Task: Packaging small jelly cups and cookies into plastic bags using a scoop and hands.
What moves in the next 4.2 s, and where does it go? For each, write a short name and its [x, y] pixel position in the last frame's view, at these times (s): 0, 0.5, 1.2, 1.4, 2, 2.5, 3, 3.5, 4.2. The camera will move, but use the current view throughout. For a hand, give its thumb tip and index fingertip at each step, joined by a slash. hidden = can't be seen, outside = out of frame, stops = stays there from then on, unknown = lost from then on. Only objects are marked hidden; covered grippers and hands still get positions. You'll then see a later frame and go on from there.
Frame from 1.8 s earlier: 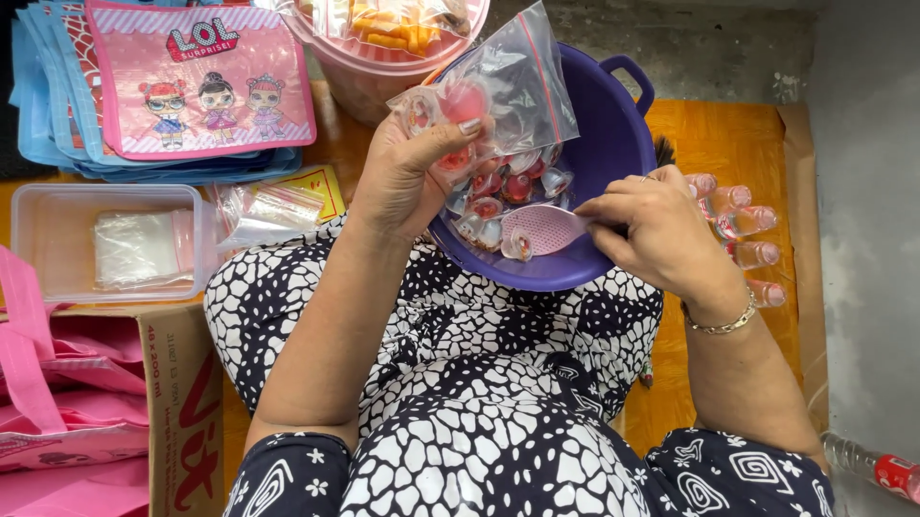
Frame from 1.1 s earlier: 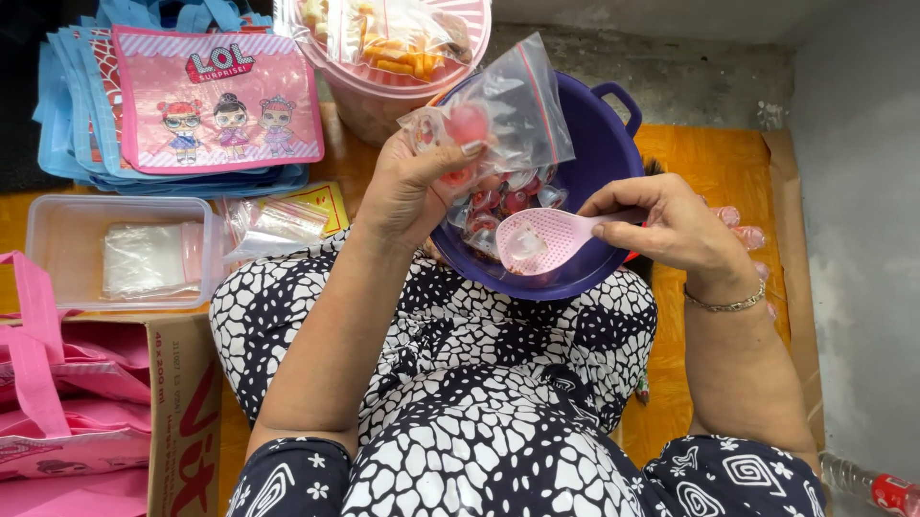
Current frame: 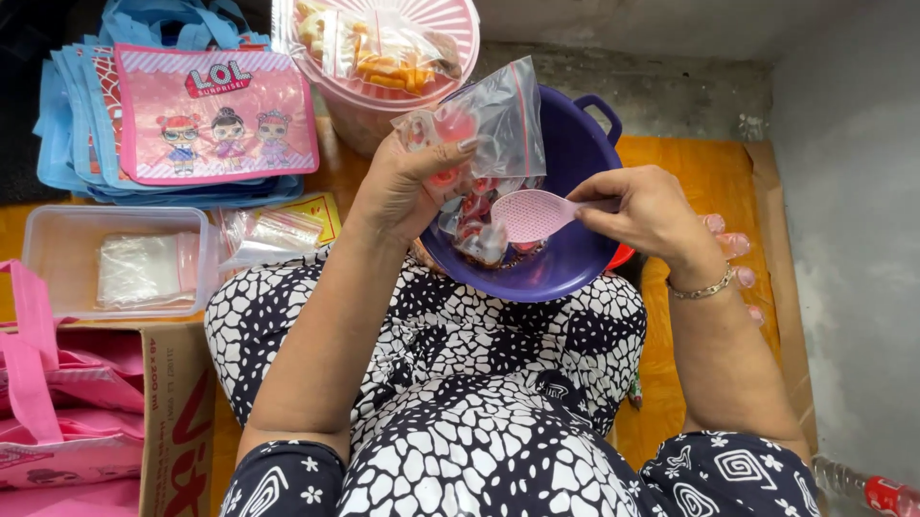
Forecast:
pink perforated plastic scoop: [543, 215] [515, 259] [505, 231] [495, 258] [542, 243] [533, 235] [523, 240] [519, 248] [598, 199]
small clear jelly cup: [489, 244] [499, 265] [466, 250] [475, 260] [489, 256] [489, 256] [492, 257] [491, 261] [582, 216]
left hand: [473, 152]/[460, 117] [473, 150]/[460, 120] [471, 150]/[465, 125] [469, 148]/[466, 122] [471, 154]/[465, 130] [469, 149]/[468, 119] [471, 149]/[468, 119] [474, 147]/[468, 122] [468, 156]/[464, 95]
right hand: [576, 212]/[568, 203] [547, 266]/[541, 255] [540, 246]/[537, 232] [529, 265]/[530, 262] [579, 263]/[578, 250] [570, 245]/[568, 238] [557, 245]/[559, 246] [556, 254]/[548, 246] [651, 210]/[631, 200]

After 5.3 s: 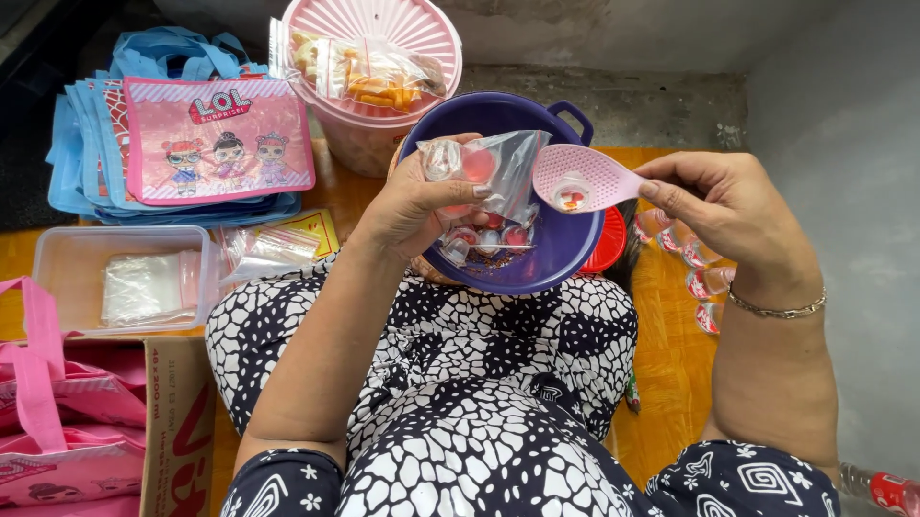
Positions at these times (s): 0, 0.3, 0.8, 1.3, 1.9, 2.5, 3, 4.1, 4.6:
clear zip bag of jelly cups: [482, 172] [480, 172] [487, 191] [499, 166] [480, 170] [490, 193] [494, 198] [497, 230] [487, 226]
pink perforated plastic scoop: [591, 180] [580, 184] [581, 190] [589, 147] [508, 162] [487, 160] [495, 163] [498, 175] [533, 169]
small clear jelly cup: [571, 195] [564, 201] [567, 202] [596, 148] hidden hidden hidden hidden [517, 165]
left hand: [487, 192]/[479, 142] [478, 187]/[474, 141] [489, 164]/[478, 155] [485, 166]/[492, 137] [458, 150]/[466, 135] [480, 179]/[479, 162] [492, 195]/[473, 161] [504, 200]/[503, 183] [492, 209]/[488, 196]
right hand: [640, 187]/[626, 182] [630, 191]/[613, 185] [624, 203]/[610, 199] [624, 182]/[614, 165] [545, 186]/[552, 143] [539, 199]/[521, 209] [526, 215]/[522, 221] [519, 226]/[521, 230] [566, 215]/[561, 219]

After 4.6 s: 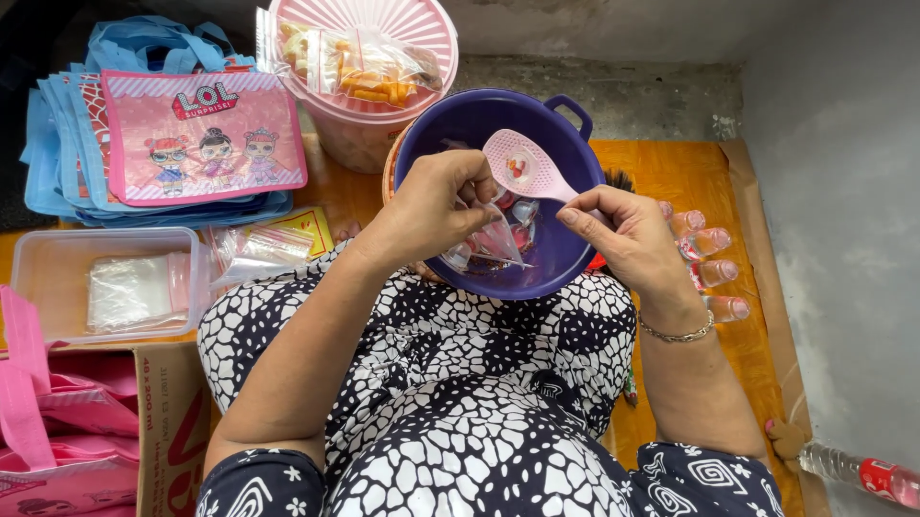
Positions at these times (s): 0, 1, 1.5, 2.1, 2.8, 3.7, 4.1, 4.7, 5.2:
clear zip bag of jelly cups: [486, 230] [473, 207] [472, 195] [466, 183] [480, 174] [507, 208] [556, 261] [517, 264] [505, 312]
pink perforated plastic scoop: [532, 169] [543, 174] [536, 151] [567, 168] [625, 177] [497, 214] stops
small clear jelly cup: [516, 167] [519, 175] [492, 179] [464, 182] [475, 173] [505, 212] [557, 264] [533, 262] [509, 315]
left hand: [491, 212]/[487, 199] [482, 189]/[495, 165] [470, 185]/[475, 159] [458, 151]/[458, 145] [475, 146]/[471, 138] [515, 179]/[498, 180] [555, 229]/[538, 223] [505, 311]/[508, 262] [508, 349]/[509, 321]
right hand: [566, 217]/[561, 221] [594, 208]/[589, 209] [557, 198]/[576, 199] [615, 215]/[609, 195] [641, 251]/[640, 223] [536, 265]/[554, 255] [523, 296]/[528, 195] [518, 303]/[531, 257] [512, 344]/[515, 289]

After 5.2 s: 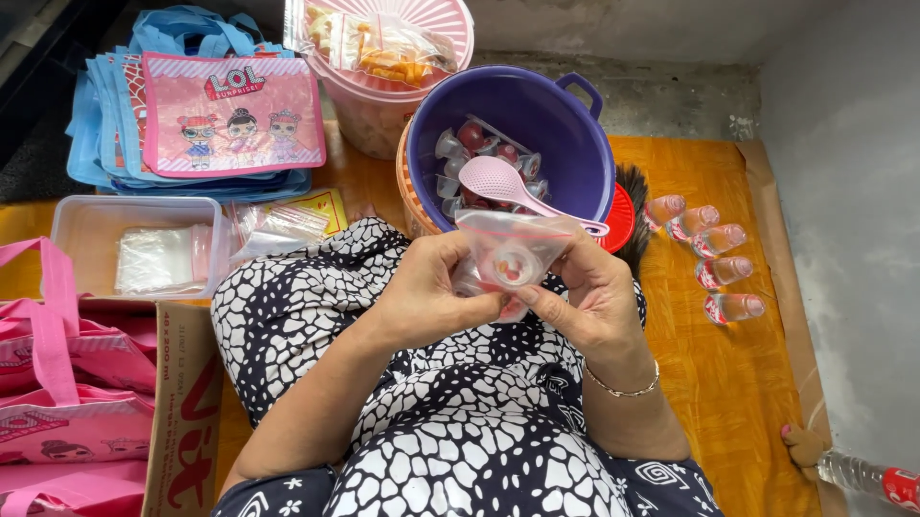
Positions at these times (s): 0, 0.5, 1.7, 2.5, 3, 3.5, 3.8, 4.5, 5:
clear zip bag of jelly cups: [506, 261] [513, 266] [501, 260] [500, 248] [488, 222] [480, 172] [476, 142] [455, 4] [441, 34]
small clear jelly cup: [510, 264] [524, 260] [502, 247] [491, 256] [480, 231] [471, 173] [462, 146] [458, 17] [443, 34]
left hand: [509, 302]/[510, 274] [501, 283]/[499, 259] [517, 262]/[511, 218] [494, 241]/[488, 231] [498, 201]/[494, 201] [475, 138]/[480, 133] [471, 113]/[463, 102] outside [417, 20]/[416, 21]
right hand: [511, 288]/[516, 235] [536, 278]/[539, 246] [526, 265]/[539, 261] [533, 238]/[528, 232] [519, 199]/[521, 201] [511, 133]/[522, 136] [511, 110]/[520, 110] outside outside

